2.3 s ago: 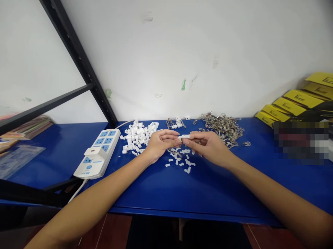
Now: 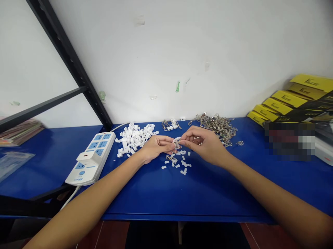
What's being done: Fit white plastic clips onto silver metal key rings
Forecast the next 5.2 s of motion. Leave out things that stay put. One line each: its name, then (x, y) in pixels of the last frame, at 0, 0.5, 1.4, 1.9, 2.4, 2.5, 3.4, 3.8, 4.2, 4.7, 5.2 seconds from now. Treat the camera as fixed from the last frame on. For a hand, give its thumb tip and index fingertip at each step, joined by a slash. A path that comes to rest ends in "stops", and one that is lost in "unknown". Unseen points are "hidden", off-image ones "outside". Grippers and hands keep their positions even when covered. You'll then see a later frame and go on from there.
right hand: (180, 142)/(182, 143) (181, 147)/(177, 147) (189, 149)/(193, 150) (179, 142)/(177, 143) (189, 138)/(180, 136) (190, 136)/(183, 136) (191, 146)/(196, 147) (184, 146)/(184, 144) (181, 144)/(179, 143) (180, 143)/(177, 143) (180, 144)/(176, 146)

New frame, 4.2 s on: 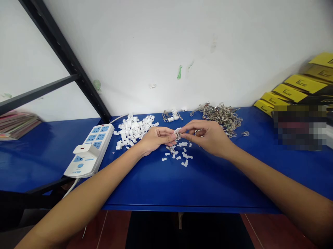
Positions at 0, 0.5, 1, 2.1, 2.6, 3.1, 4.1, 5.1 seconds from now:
right hand: (181, 135)/(179, 134) (181, 134)/(177, 134) (181, 135)/(176, 137) (181, 136)/(176, 133) (183, 135)/(179, 128) (183, 145)/(185, 144) (188, 131)/(180, 134) (183, 136)/(178, 137)

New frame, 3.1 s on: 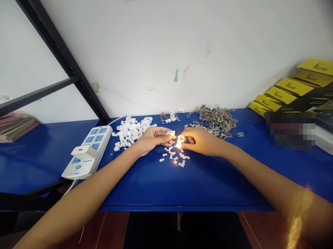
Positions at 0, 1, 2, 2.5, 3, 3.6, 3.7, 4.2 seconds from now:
white plastic clip with key ring: (173, 135) (175, 139) (173, 138) (173, 137) (174, 139) stops
right hand: (180, 146)/(182, 144) (184, 131)/(176, 135) (180, 137)/(175, 138) (180, 135)/(178, 136) (180, 136)/(178, 140) (178, 142)/(174, 141) (179, 144)/(174, 143) (177, 145)/(171, 138)

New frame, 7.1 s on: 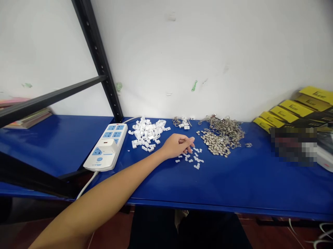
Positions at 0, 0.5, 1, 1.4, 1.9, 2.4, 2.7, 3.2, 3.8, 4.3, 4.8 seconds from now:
white plastic clip: hidden hidden hidden hidden hidden (178, 133) (192, 137) (199, 134) (190, 129) (189, 129) (187, 128)
left hand: (196, 138)/(194, 148) (196, 137)/(194, 147) (189, 126)/(189, 137) (185, 122)/(181, 123) (161, 142)/(164, 137) (181, 135)/(180, 134) (192, 142)/(193, 143) (201, 131)/(200, 129) (191, 130)/(193, 123) (190, 130)/(190, 125) (188, 127)/(188, 124)

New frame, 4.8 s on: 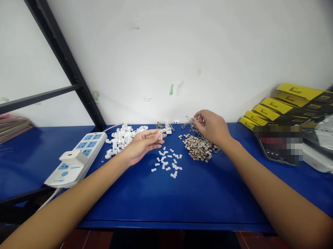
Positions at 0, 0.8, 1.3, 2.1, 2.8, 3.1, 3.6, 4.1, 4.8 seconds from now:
white plastic clip: (161, 134) (162, 134) (161, 134) (163, 138) (167, 137) (167, 137) (165, 138) (168, 143) (162, 135)
silver metal key ring: (193, 120) (174, 136) (165, 142) (166, 147) (163, 149) (164, 150) (159, 147) (160, 153) (163, 143)
left hand: (161, 134)/(163, 130) (165, 138)/(166, 135) (165, 138)/(166, 132) (166, 139)/(165, 135) (167, 141)/(166, 136) (167, 142)/(165, 138) (165, 139)/(167, 137) (168, 143)/(172, 145) (163, 134)/(165, 134)
right hand: (194, 120)/(194, 119) (170, 137)/(169, 137) (166, 141)/(167, 145) (170, 143)/(169, 144) (166, 141)/(168, 144) (165, 141)/(166, 143) (172, 138)/(169, 139) (171, 139)/(172, 142) (163, 149)/(166, 152)

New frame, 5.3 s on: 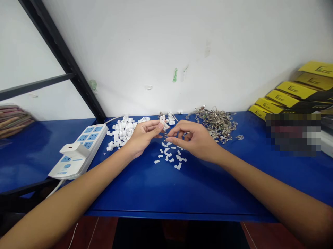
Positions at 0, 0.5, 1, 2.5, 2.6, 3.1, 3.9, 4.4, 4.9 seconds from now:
white plastic clip: (164, 124) (169, 130) (168, 128) (165, 127) (165, 127) (166, 128) (165, 128) (167, 130) (167, 130)
left hand: (166, 124)/(168, 126) (170, 131)/(172, 135) (169, 131)/(170, 135) (166, 127)/(168, 128) (166, 127)/(167, 128) (166, 129)/(168, 131) (166, 128)/(167, 130) (168, 130)/(169, 130) (169, 130)/(170, 132)
right hand: (167, 139)/(168, 138) (187, 124)/(190, 127) (182, 127)/(184, 127) (184, 121)/(182, 122) (185, 121)/(184, 123) (186, 128)/(188, 130) (183, 128)/(182, 130) (172, 131)/(168, 132) (172, 133)/(167, 133)

